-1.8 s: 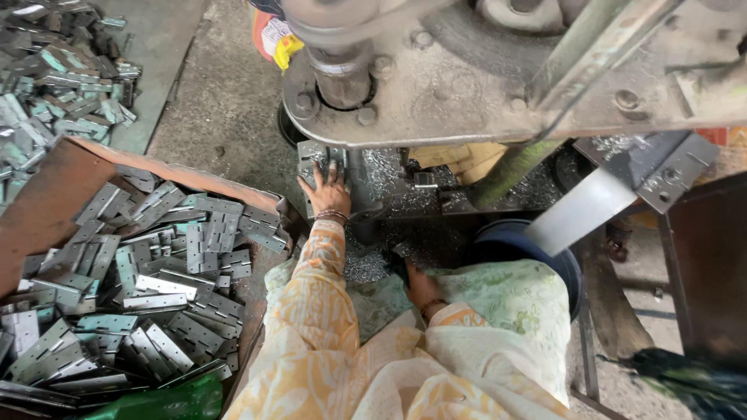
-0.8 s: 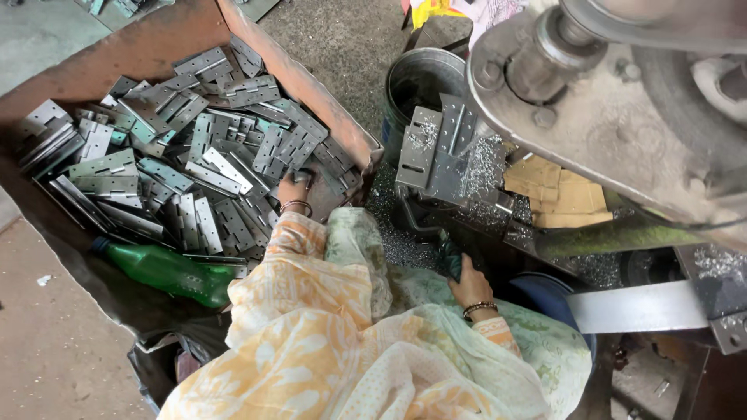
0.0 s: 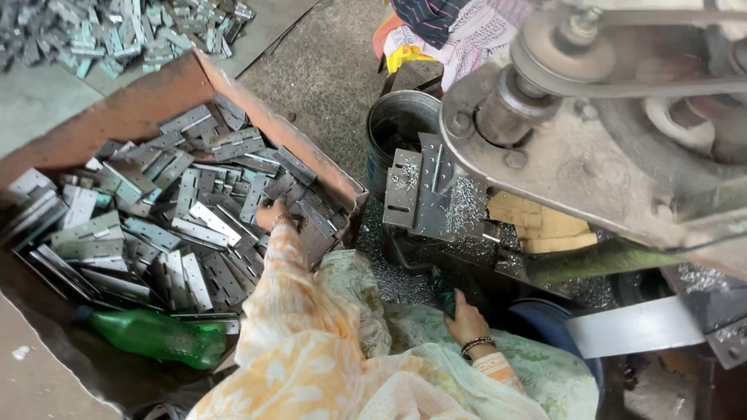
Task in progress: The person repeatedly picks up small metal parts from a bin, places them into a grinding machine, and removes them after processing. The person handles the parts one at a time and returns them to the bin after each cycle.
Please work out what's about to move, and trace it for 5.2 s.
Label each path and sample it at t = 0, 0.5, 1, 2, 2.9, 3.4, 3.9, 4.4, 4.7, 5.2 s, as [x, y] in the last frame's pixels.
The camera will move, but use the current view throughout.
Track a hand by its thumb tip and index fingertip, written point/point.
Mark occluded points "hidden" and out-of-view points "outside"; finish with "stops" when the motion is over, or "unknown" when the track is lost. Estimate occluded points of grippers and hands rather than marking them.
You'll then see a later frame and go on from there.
steel hinge: [280, 189] [342, 212] [441, 209] [437, 207] [434, 199] [435, 193] [433, 189] [435, 188] [429, 183] [429, 183]
machine lever with dark green grip: [444, 294] [474, 305] [487, 302] [480, 300] [479, 301] [468, 300] stops
left hand: [282, 197]/[269, 196] [337, 225]/[343, 212] [424, 248]/[437, 232] [428, 244]/[426, 225] [429, 225]/[426, 210] [428, 232]/[429, 211] [433, 223]/[431, 203] [433, 219]/[431, 199] [427, 207]/[430, 187] [430, 207]/[429, 190]

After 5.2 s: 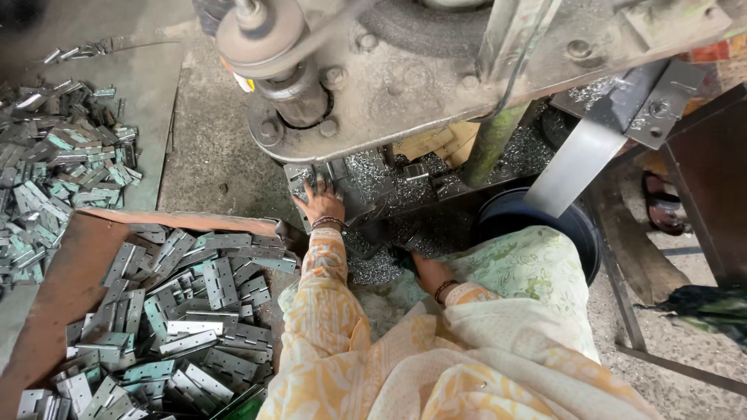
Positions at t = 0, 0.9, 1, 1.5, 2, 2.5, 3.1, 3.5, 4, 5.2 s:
steel hinge: [324, 174] [329, 217] [330, 215] [371, 209] [356, 203] [342, 205] [351, 202] [351, 201] [349, 198] [337, 190]
machine lever with dark green grip: [403, 257] [403, 259] [402, 256] [388, 260] [388, 260] [388, 260] [407, 265] [408, 263] stops
left hand: [338, 194]/[330, 179] [345, 227]/[342, 215] [341, 228]/[339, 215] [336, 216]/[335, 206] [354, 242]/[345, 218] [353, 240]/[337, 217] [359, 238]/[347, 219] [362, 237]/[347, 216] [360, 231]/[347, 217] [350, 222]/[344, 205]
right hand: [418, 274]/[413, 250] [410, 272]/[412, 253] [402, 265]/[406, 240] [392, 212]/[396, 199] [375, 235]/[369, 223] [396, 264]/[387, 239] [428, 288]/[419, 254] [430, 286]/[421, 253] [421, 269]/[413, 243] [418, 274]/[420, 260]

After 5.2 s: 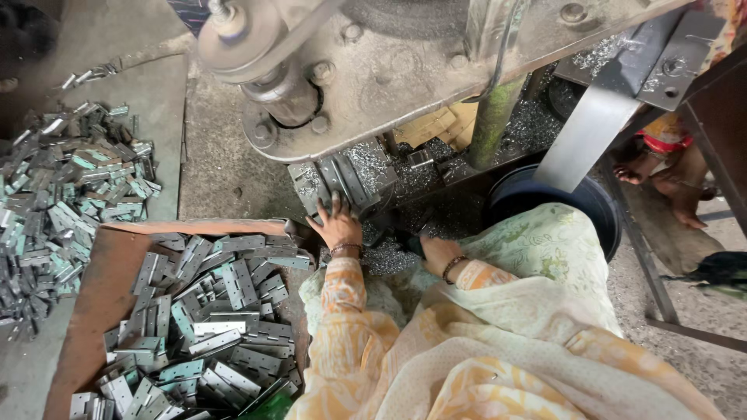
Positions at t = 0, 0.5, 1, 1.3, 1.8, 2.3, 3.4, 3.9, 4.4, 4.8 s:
steel hinge: [340, 182] [340, 175] [330, 175] [328, 172] [332, 171] [328, 165] hidden hidden hidden hidden
steel hinge: hidden hidden hidden hidden hidden hidden [258, 249] [259, 267] [350, 192] [353, 190]
machine lever with dark green grip: [413, 244] [418, 244] [411, 244] [415, 245] [413, 247] [412, 249] [399, 249] [405, 244] [418, 237] [415, 234]
left hand: [355, 213]/[347, 197] [357, 213]/[349, 196] [352, 203]/[343, 188] [350, 202]/[341, 183] [346, 191]/[337, 176] [347, 188]/[337, 172] [273, 248]/[251, 257] [266, 267]/[248, 273] [361, 224]/[350, 204] [384, 223]/[365, 204]
right hand: [426, 260]/[427, 246] [435, 261]/[433, 243] [426, 258]/[426, 244] [428, 261]/[427, 241] [430, 263]/[429, 245] [427, 264]/[426, 240] [418, 262]/[419, 236] [421, 260]/[424, 236] stops

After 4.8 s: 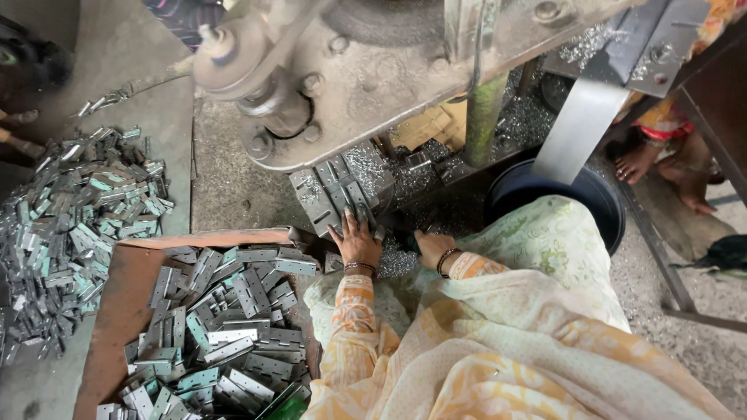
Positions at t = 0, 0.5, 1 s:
machine lever with dark green grip: [409, 239] [426, 255] [408, 246]
right hand: [420, 257]/[423, 239] [430, 221]/[417, 223] [421, 264]/[424, 246]

